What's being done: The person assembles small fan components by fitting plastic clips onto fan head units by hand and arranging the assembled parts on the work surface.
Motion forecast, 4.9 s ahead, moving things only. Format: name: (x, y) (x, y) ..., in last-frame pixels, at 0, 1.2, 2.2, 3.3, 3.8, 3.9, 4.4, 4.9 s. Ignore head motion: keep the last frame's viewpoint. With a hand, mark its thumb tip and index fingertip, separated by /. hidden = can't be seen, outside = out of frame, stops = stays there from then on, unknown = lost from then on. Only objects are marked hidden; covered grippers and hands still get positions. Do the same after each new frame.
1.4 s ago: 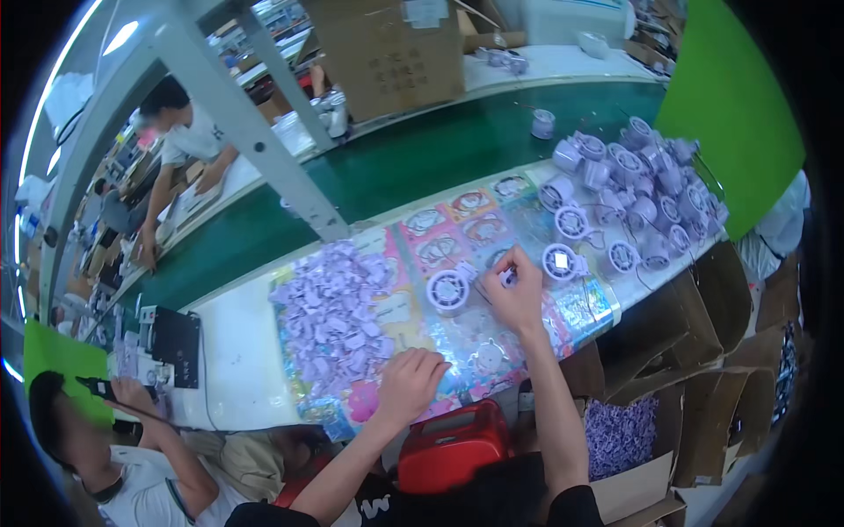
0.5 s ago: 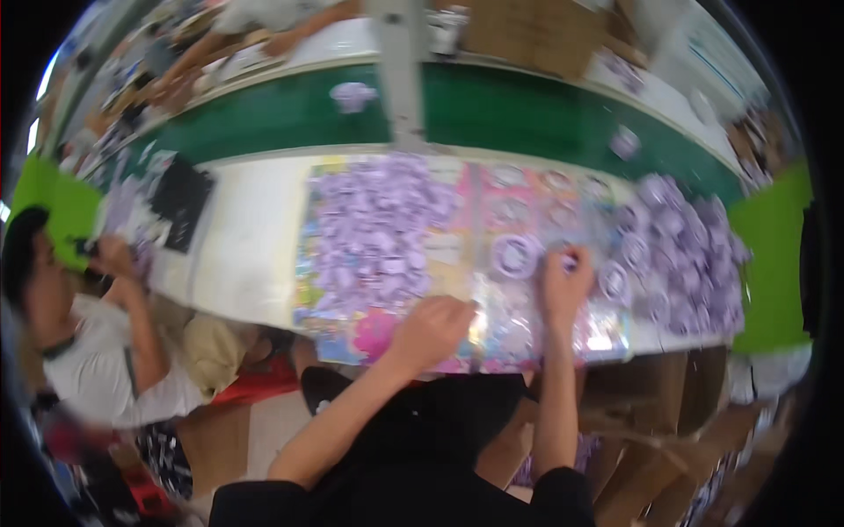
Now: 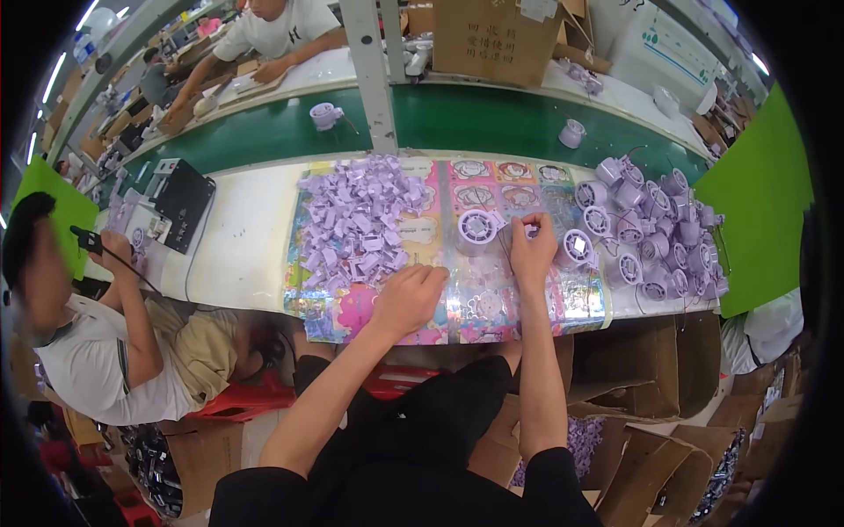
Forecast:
purple fan head: (324, 116) (324, 116) (279, 152) (331, 293) (367, 275) (368, 280) (400, 292) (399, 311)
small purple plastic clip: hidden hidden hidden (408, 265) (409, 280) (413, 283) (429, 298) (425, 301)
small purple plastic clip: (531, 231) (528, 191) (519, 187) stops
left hand: (439, 283)/(440, 275) (359, 138)/(358, 136) (284, 171)/(265, 148) (348, 323)/(339, 280) (378, 311)/(378, 265) (378, 316)/(378, 268) (414, 313)/(414, 276) (407, 300)/(411, 295)
right hand: (517, 220)/(526, 222) (514, 190)/(520, 189) (537, 201)/(541, 188) (404, 278)/(411, 256) (403, 293)/(399, 267) (403, 296)/(398, 272) (423, 305)/(425, 288) (418, 310)/(420, 294)

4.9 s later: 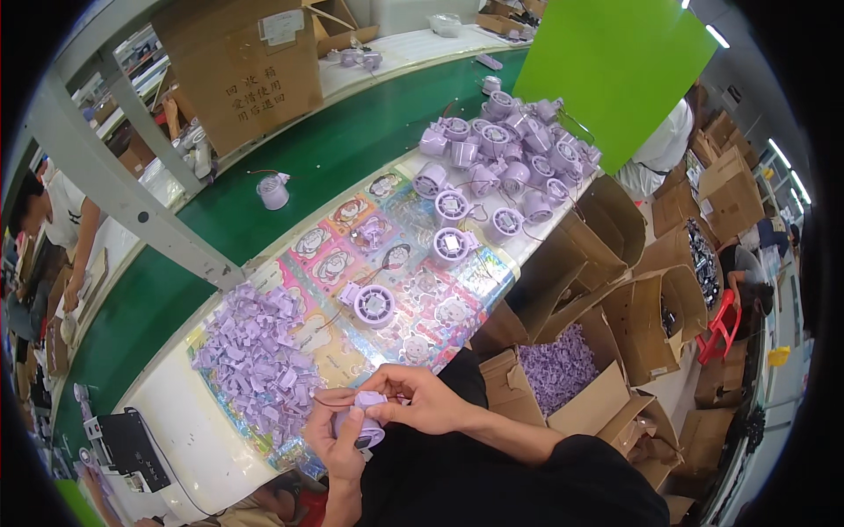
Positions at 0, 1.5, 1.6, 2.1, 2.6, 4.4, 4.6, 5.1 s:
purple fan head: (360, 426) (401, 204) stops
purple fan head: (273, 191) (268, 355) (293, 387) (328, 399) (347, 411) (407, 396) (472, 307) (473, 260)
small purple plastic clip: (368, 235) (358, 235) (358, 233) (350, 339) (362, 372) (421, 366) (492, 283) hidden
left hand: (356, 410)/(355, 401) (292, 386)/(251, 338) (309, 410)/(281, 358) (338, 393)/(331, 363) (353, 404)/(342, 372) (358, 393)/(360, 384) (361, 393)/(353, 377) (347, 382)/(342, 367)
right hand: (371, 412)/(360, 396) (377, 248)/(370, 244) (377, 251)/(364, 243) (355, 348)/(334, 335) (362, 382)/(355, 360) (421, 370)/(412, 359) (497, 274)/(485, 276) (500, 236)/(489, 238)

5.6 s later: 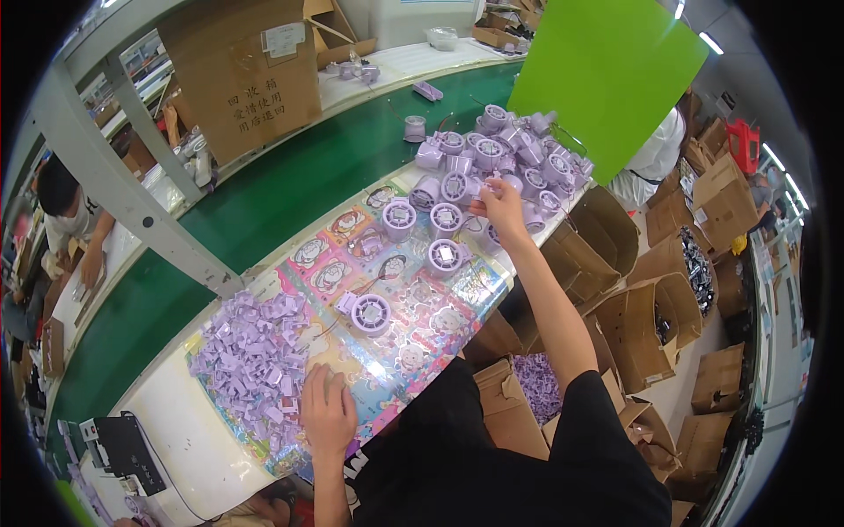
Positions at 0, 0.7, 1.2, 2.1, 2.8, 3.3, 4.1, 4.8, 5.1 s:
left hand: (343, 390)/(339, 375) (332, 409)/(326, 394) (303, 407)/(267, 391) (194, 468)/(192, 469) (195, 448)/(193, 456) (189, 438)/(180, 441) (179, 480)/(175, 485) (196, 449)/(197, 456) (188, 460)/(191, 462)
right hand: (484, 185)/(485, 180) (378, 336)/(361, 294) (371, 336)/(358, 300) (340, 271)/(328, 255) (343, 250)/(340, 233) (621, 202)/(616, 204) (605, 177)/(602, 176) (598, 191)/(598, 192) (492, 258)/(494, 258)

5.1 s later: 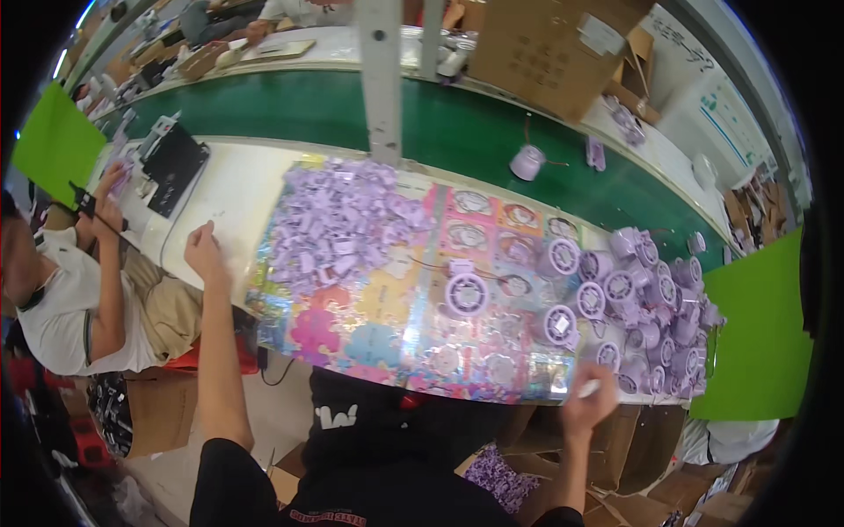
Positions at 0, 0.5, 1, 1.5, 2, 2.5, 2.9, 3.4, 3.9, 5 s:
purple fan head: (527, 162) (527, 162) (527, 162) (527, 162) (527, 162) (464, 141) (389, 268) (382, 335) (408, 368) (561, 215)
small purple plastic clip: (518, 250) (518, 250) (518, 250) (518, 250) (518, 250) (518, 250) (514, 243) (433, 322) (449, 354) (597, 212)
left hand: (208, 222)/(209, 226) (219, 273)/(211, 263) (225, 275)/(222, 275) (243, 177)/(246, 172) (305, 178)/(306, 172) (472, 157)/(474, 144) (399, 297)/(409, 237) (379, 309)/(406, 311) (411, 351)/(428, 336) (402, 260)/(408, 225)
right hand: (583, 368)/(584, 370) (477, 339)/(478, 337) (476, 342)/(479, 344) (472, 343)/(476, 347) (453, 350)/(462, 345) (466, 342)/(473, 337) (524, 252)/(526, 242) (449, 332)/(431, 306) (446, 364)/(462, 337) (598, 215)/(597, 215)

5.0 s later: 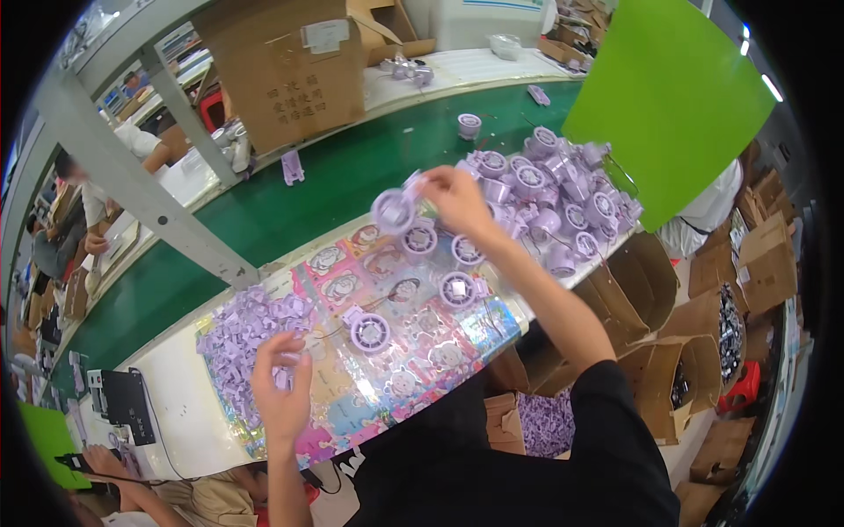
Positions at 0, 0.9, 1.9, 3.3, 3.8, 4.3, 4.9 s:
purple fan head: (369, 332) (369, 332) (455, 375) (336, 232) (263, 207) (233, 219) (233, 219)
purple fan head: (393, 211) (417, 200) stops
purple fan head: (468, 126) (468, 126) (468, 126) (468, 126) (468, 126) (379, 152) (341, 238)
purple fan handle shell: (291, 167) (270, 176) (394, 344) (299, 261) (269, 243) (240, 246) (240, 246)
left hand: (303, 356)/(286, 332) (278, 206)/(283, 185) (379, 338)/(401, 318) (314, 261)/(306, 244) (259, 227)/(250, 228) (381, 176)/(383, 142) (342, 266)/(343, 232)
right hand: (417, 186)/(419, 184) (373, 345)/(366, 299) (456, 391)/(445, 362) (357, 349)/(349, 318) (320, 347)/(319, 333) (321, 343)/(323, 329) (345, 313)/(345, 295)

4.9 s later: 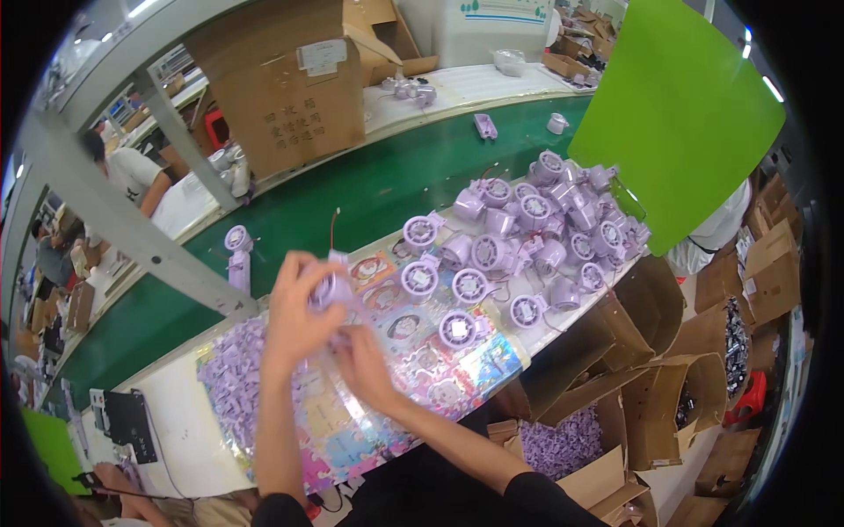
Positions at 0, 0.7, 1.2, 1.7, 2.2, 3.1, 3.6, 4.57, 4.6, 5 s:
purple fan head: (330, 289) (348, 432) (346, 431) (347, 431) (352, 438) (341, 447) stops
small purple plastic clip: (339, 340) (375, 379) (370, 389) (366, 395) (371, 405) (360, 423) (362, 415) stops
left hand: (336, 305)/(336, 271) (371, 435)/(352, 409) (373, 436)/(347, 410) (374, 435)/(348, 410) (376, 441)/(354, 414) (351, 430)/(349, 425) (351, 421)/(349, 416) stops
right hand: (341, 347)/(340, 329) (389, 377)/(382, 368) (374, 388)/(367, 377) (364, 405)/(355, 388) (373, 408)/(370, 395) (362, 433)/(357, 414) (365, 423)/(357, 402) outside outside outside

